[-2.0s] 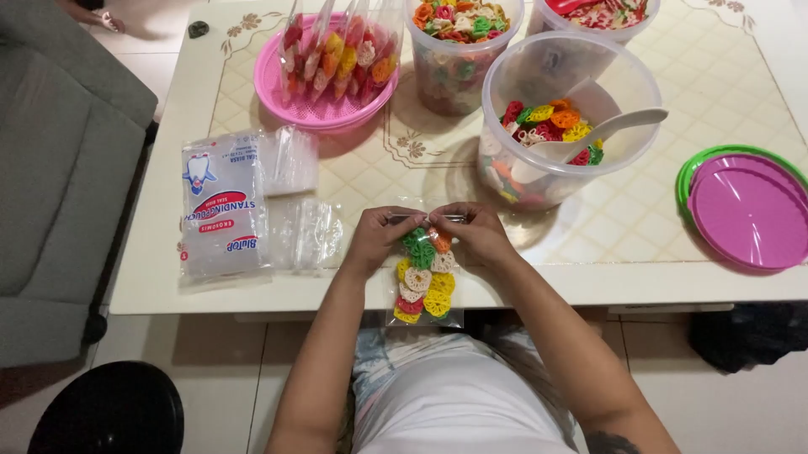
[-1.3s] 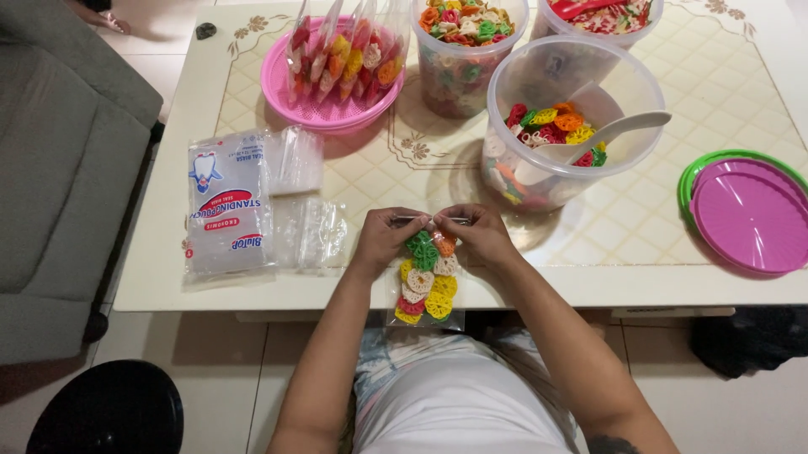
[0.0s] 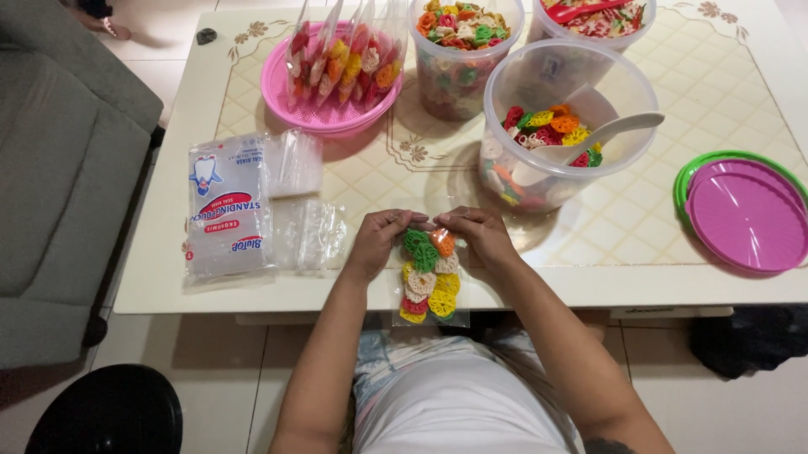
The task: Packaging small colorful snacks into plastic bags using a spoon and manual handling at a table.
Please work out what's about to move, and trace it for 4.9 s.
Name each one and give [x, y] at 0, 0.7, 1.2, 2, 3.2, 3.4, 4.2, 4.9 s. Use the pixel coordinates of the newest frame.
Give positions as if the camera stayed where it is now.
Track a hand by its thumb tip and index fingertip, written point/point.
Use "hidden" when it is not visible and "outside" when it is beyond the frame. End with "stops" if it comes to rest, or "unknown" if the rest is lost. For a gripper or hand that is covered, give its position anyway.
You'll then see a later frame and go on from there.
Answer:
clear bag packed with colorful crackers: [429, 269] [429, 273] [429, 265] [235, 42] [260, 38] [258, 39] [266, 77] [266, 77]
left hand: [412, 212]/[426, 215] [419, 213]/[423, 219] [402, 203]/[420, 212] [217, 27]/[196, 15] [295, 85]/[273, 63] [308, 107]/[261, 85] [339, 263]/[308, 239] [341, 262]/[323, 245]
right hand: [435, 215]/[435, 216] [432, 215]/[436, 221] [444, 204]/[439, 217] [465, 194]/[441, 205] [453, 198]/[437, 207] [453, 199]/[437, 208] [401, 236]/[405, 224] [346, 249]/[331, 235]

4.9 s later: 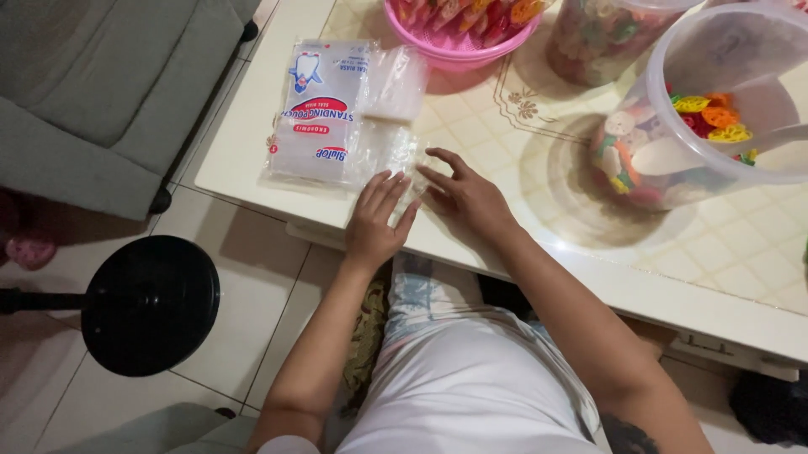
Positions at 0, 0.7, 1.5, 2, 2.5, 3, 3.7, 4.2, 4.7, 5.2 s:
clear plastic zip pouch: [389, 158] [474, 198] [488, 187] [491, 186] [491, 183] [514, 198] [528, 211] [525, 250] stops
left hand: [421, 203]/[409, 180] [480, 310]/[476, 307] [488, 281]/[484, 276] [493, 293]/[484, 286] [503, 297]/[516, 272] [534, 250]/[527, 218] [559, 279]/[560, 192] [538, 310]/[576, 200] [526, 268]/[557, 181] [540, 288]/[554, 185]
right hand: [432, 191]/[421, 173] [544, 209]/[545, 204] [545, 204]/[541, 197] [548, 204]/[544, 198] [546, 210]/[544, 204] [532, 241]/[543, 243] [557, 230]/[555, 210] [548, 263]/[545, 240] [553, 247]/[562, 239] [560, 248]/[561, 239]

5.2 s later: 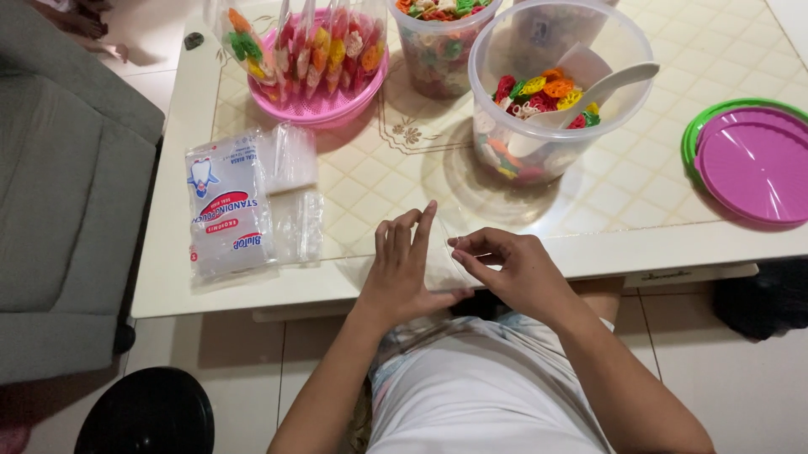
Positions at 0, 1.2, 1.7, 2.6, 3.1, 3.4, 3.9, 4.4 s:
clear plastic zip pouch: [441, 262] [423, 225] stops
white plastic spoon: [577, 107] [553, 119] [563, 74] [529, 102] [553, 79] [524, 113] [462, 177] [570, 101]
orange lattice cracker: hidden hidden hidden [500, 109] [512, 87] [480, 123] [404, 238] [402, 240]
left hand: [465, 295]/[431, 204] [453, 242]/[423, 184] [451, 240]/[419, 183] [450, 238]/[418, 183] [450, 237]/[415, 182] [444, 236]/[396, 176] [444, 239]/[401, 176] [446, 240]/[404, 181]
right hand: [455, 257]/[456, 248] [569, 119]/[593, 105] [596, 74]/[606, 71] [555, 96]/[580, 105] [593, 72]/[607, 92] [567, 103]/[578, 120] [494, 185]/[506, 182] [597, 94]/[615, 92]

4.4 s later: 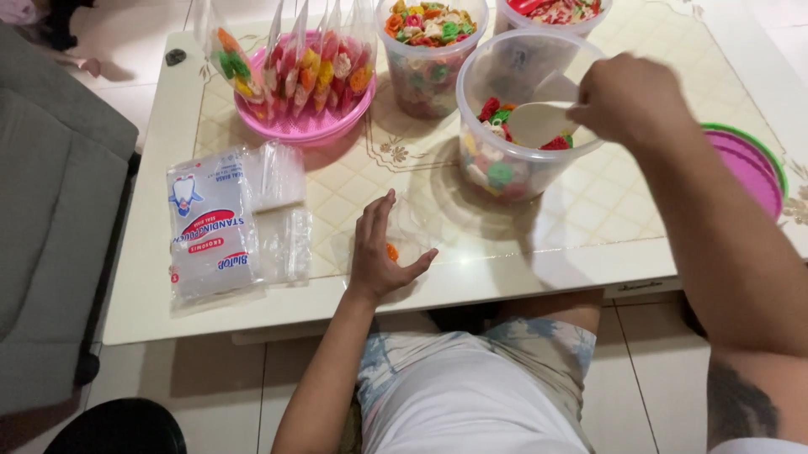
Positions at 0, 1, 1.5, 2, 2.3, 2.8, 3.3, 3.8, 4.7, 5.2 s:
white plastic spoon: [548, 121] [540, 90] [451, 195] [547, 120] [530, 144] [533, 115] [475, 177] [531, 72] [521, 143] [523, 145]
white lattice cracker: hidden [500, 100] [442, 176] [393, 241] [393, 240] [394, 240] [393, 241] hidden hidden hidden
green lattice cracker: hidden hidden hidden hidden hidden [497, 125] [440, 193] [391, 238] stops
right hand: [572, 115]/[588, 114] [579, 86]/[609, 103] [479, 193]/[494, 187] [574, 114]/[596, 106] [553, 145]/[567, 137] [561, 107]/[594, 125] [498, 169]/[524, 165] [563, 73]/[595, 73] [537, 146]/[554, 135] [537, 147]/[554, 139]

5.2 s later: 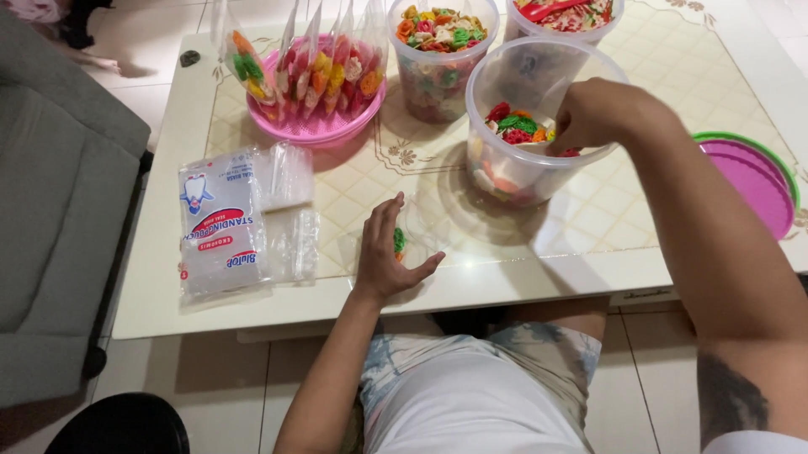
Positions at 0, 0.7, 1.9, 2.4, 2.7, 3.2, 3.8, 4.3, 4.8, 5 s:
white plastic spoon: [534, 151] [530, 153] [496, 158] [478, 132] [551, 111] [523, 145] [531, 122] [501, 170] [476, 158] [543, 85]
orange lattice cracker: hidden [507, 186] [459, 171] [403, 249] stops
yellow lattice cracker: hidden hidden hidden hidden hidden hidden [498, 129] [467, 180] [407, 239] [408, 240]
right hand: [548, 154]/[565, 146] [547, 156]/[564, 151] [528, 146]/[558, 158] [524, 135]/[540, 124] [576, 106]/[602, 98] [534, 150]/[554, 145] [563, 115]/[583, 135] [531, 160]/[558, 175] [525, 160]/[537, 156] [579, 92]/[608, 101]

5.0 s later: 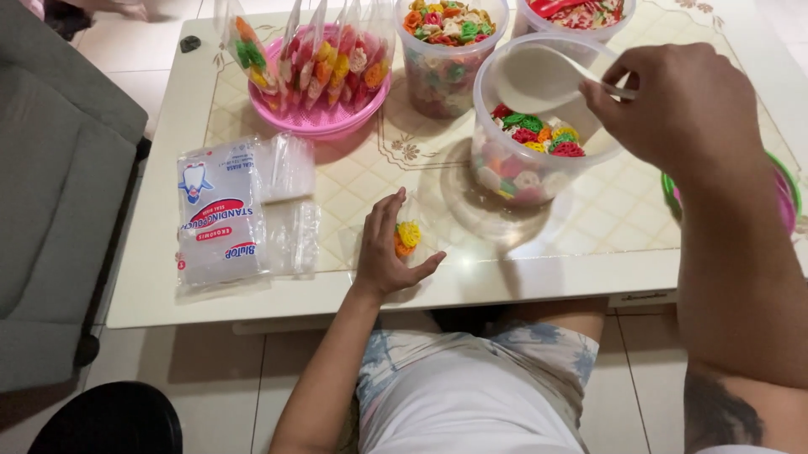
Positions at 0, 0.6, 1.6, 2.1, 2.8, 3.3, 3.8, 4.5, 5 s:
white plastic spoon: [550, 79] [532, 145] [520, 139] [514, 139] [513, 126] [511, 126] [462, 190] [536, 130] [507, 136]
orange lattice cracker: hidden hidden hidden hidden [483, 140] [473, 140] [419, 234] [427, 226] [425, 225]
right hand: [587, 87]/[617, 98] [548, 150]/[558, 142] [532, 144]/[542, 139] [528, 144]/[534, 137] [542, 121]/[565, 132] [550, 122]/[562, 136] [495, 191]/[504, 189] [567, 124]/[581, 129] [531, 135]/[548, 133]

